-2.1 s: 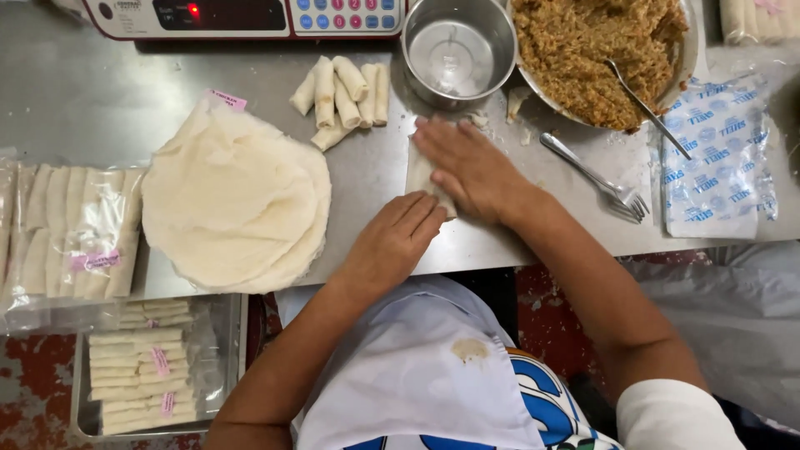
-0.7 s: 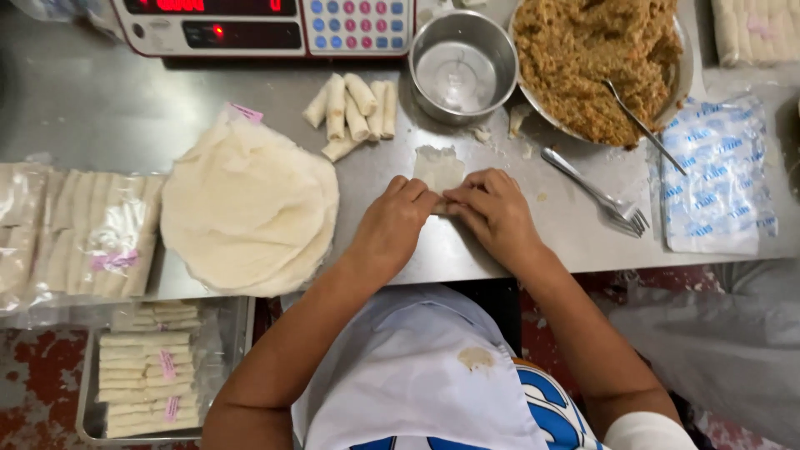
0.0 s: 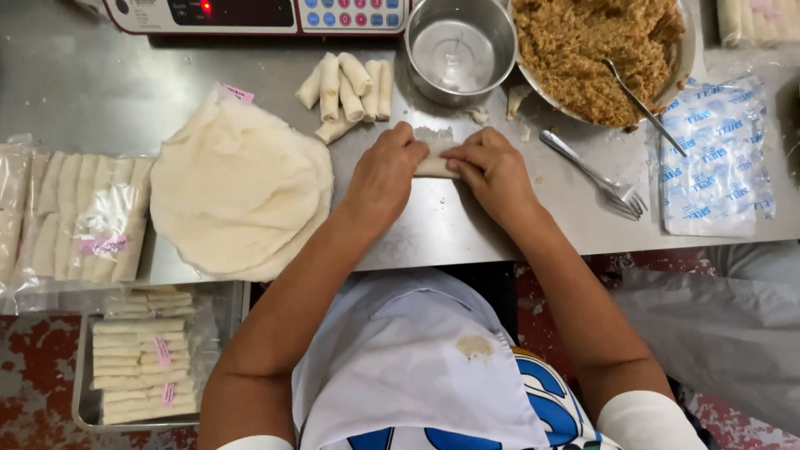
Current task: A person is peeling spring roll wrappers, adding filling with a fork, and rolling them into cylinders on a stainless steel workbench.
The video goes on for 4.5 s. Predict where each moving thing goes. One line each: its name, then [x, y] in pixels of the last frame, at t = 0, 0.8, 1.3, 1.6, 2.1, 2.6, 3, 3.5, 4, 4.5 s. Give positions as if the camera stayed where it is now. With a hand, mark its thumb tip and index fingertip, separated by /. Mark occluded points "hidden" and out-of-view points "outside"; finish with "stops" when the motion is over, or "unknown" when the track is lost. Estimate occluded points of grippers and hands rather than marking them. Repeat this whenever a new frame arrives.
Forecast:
spring roll in thin white wrapper: [435, 162] [443, 147] [454, 131] [450, 176] [355, 83] [336, 82] stops
thin white spring roll wrapper: [242, 181] [242, 181] [242, 181] [242, 181] [242, 181] [255, 177] [209, 129] [429, 199] [452, 183] [412, 211]
left hand: [414, 155]/[420, 159] [421, 136]/[424, 142] [439, 121]/[444, 119] [439, 172]/[447, 143] [366, 106]/[352, 71] [205, 146]/[172, 128] [193, 119]/[193, 125] [406, 205]/[398, 167] [394, 165]/[405, 164] [388, 195]/[383, 187]
right hand: [448, 163]/[446, 157] [460, 139]/[458, 137] [458, 130]/[457, 127] [458, 171]/[454, 159] [387, 205]/[394, 151] [380, 213]/[386, 162] [385, 209]/[382, 170] [458, 180]/[469, 157] [483, 226]/[478, 201] [422, 184]/[419, 141]

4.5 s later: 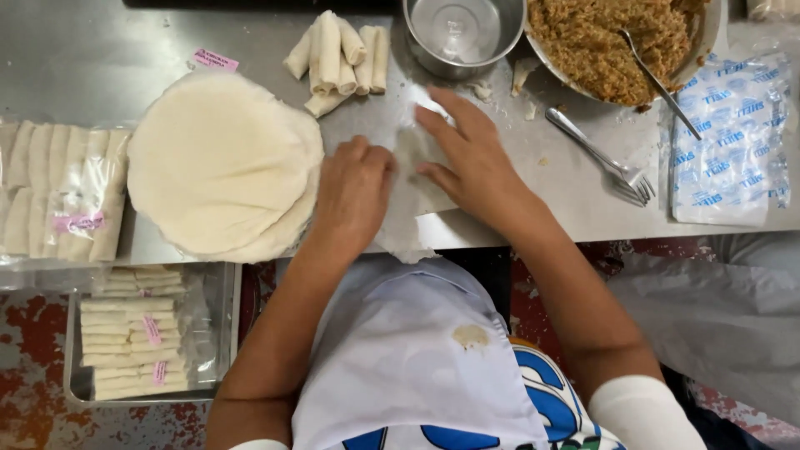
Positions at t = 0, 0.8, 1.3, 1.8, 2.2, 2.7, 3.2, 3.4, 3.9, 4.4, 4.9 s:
thin white spring roll wrapper: [410, 194] [439, 195] [436, 183] stops
metal filling fork: [660, 85] [660, 85] [660, 85] [660, 85] [660, 85] [662, 73] [709, 61] [712, 47] [717, 13] [730, 31] [716, 19]
left hand: [385, 176]/[380, 167] [404, 168]/[400, 144] [394, 184]/[388, 151] [417, 202]/[384, 147] [424, 203]/[387, 146] [503, 231]/[500, 153] [451, 251]/[476, 229] [436, 255]/[445, 231] [440, 254]/[446, 228] [431, 242]/[439, 242] [439, 249]/[444, 236]
right hand: [421, 165]/[419, 119] [484, 146]/[481, 132] [462, 98]/[462, 74] [401, 188]/[400, 140] [486, 190]/[508, 141] [693, 104]/[678, 90] [764, 91]/[733, 72] outside [749, 17]/[738, 10] [776, 41]/[763, 24] [763, 48]/[751, 35]

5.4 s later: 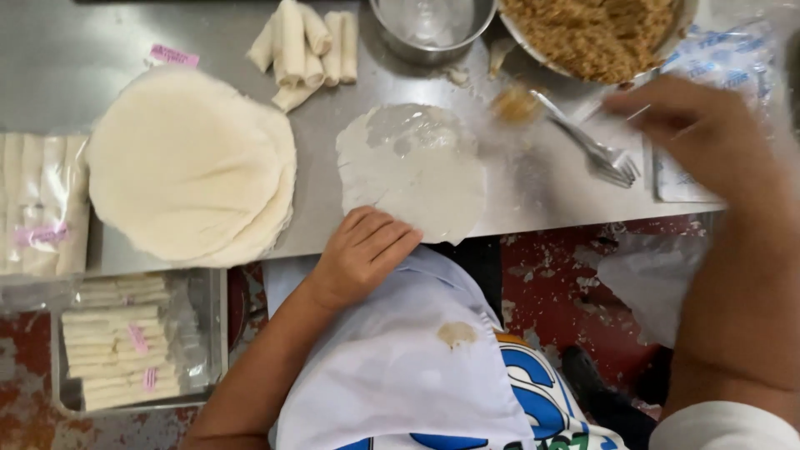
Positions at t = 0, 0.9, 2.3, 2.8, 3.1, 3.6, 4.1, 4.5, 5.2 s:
thin white spring roll wrapper: [410, 172] [409, 174] [408, 151] [388, 158] [397, 150] [408, 142] [409, 138] [406, 153] [399, 164]
metal filling fork: [590, 108] hidden [650, 66] stops
dollop of orange-brown filling: [514, 105] [420, 204] hidden hidden hidden hidden hidden hidden hidden
left hand: [409, 233]/[416, 236] [421, 231]/[431, 233] [420, 179]/[428, 168] [363, 207]/[349, 196] [378, 183]/[382, 178] [424, 191]/[419, 164] [411, 173]/[423, 155] [421, 201]/[429, 182] [423, 205]/[426, 180]
right hand: [626, 116]/[612, 100] [711, 78]/[667, 59] [464, 165]/[467, 149] [423, 173]/[413, 170] [421, 178]/[412, 177] [433, 142]/[420, 136] [405, 36]/[424, 40] [403, 141]/[397, 71] [396, 172]/[366, 125]

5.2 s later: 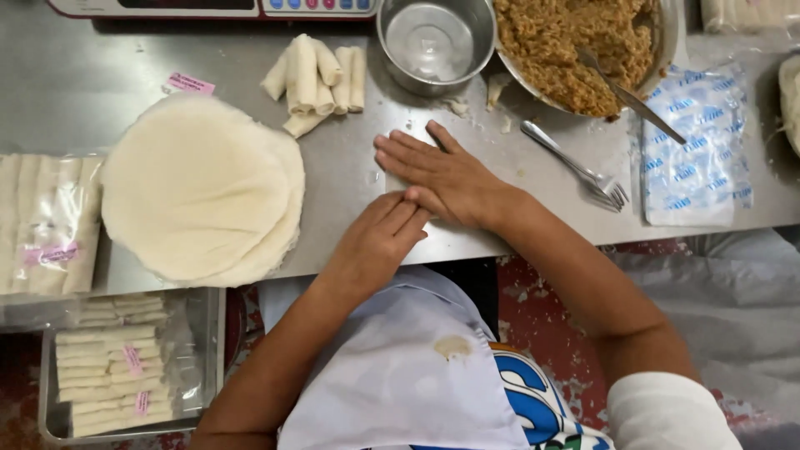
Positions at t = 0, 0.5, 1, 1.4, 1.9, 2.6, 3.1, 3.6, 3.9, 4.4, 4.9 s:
thin white spring roll wrapper: [406, 188] [414, 185] [417, 180] [410, 179] [406, 182] [415, 181] [413, 174] [411, 170] [408, 166] [418, 158] [427, 152]
left hand: [429, 227]/[433, 202] [398, 219]/[403, 206] [410, 198]/[416, 196] [403, 179]/[405, 163] [382, 191]/[389, 174] [404, 185]/[408, 189] [398, 184]/[406, 170] [396, 168]/[402, 167] [396, 157]/[404, 164] [399, 163]/[409, 143] [406, 143]/[412, 144]
right hand: [405, 195]/[377, 151] [427, 227]/[430, 201] [428, 192]/[429, 184] [425, 190]/[424, 182] [421, 189]/[421, 179] [422, 192]/[423, 182] [418, 182]/[420, 170] [421, 170]/[419, 161] [423, 171]/[422, 157] [434, 161]/[435, 150] [434, 143]/[431, 137]

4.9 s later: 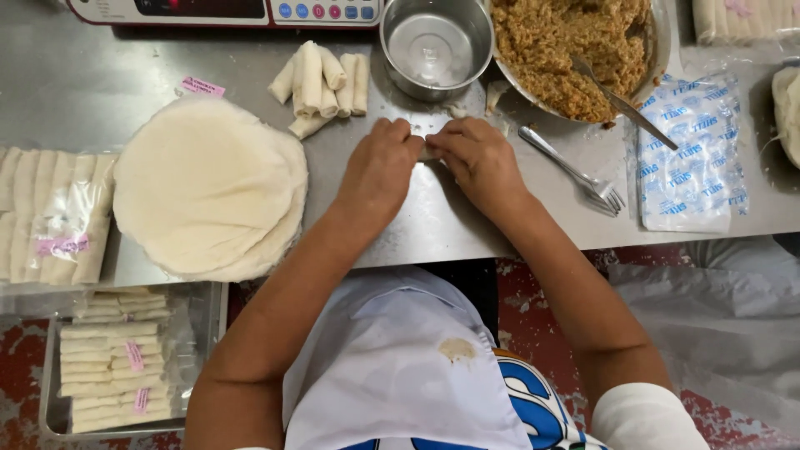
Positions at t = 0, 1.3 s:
thin white spring roll wrapper: [428, 151] [328, 39]
left hand: [407, 143]/[414, 144] [340, 60]/[324, 38]
right hand: [435, 143]/[432, 137] [369, 213]/[371, 164]

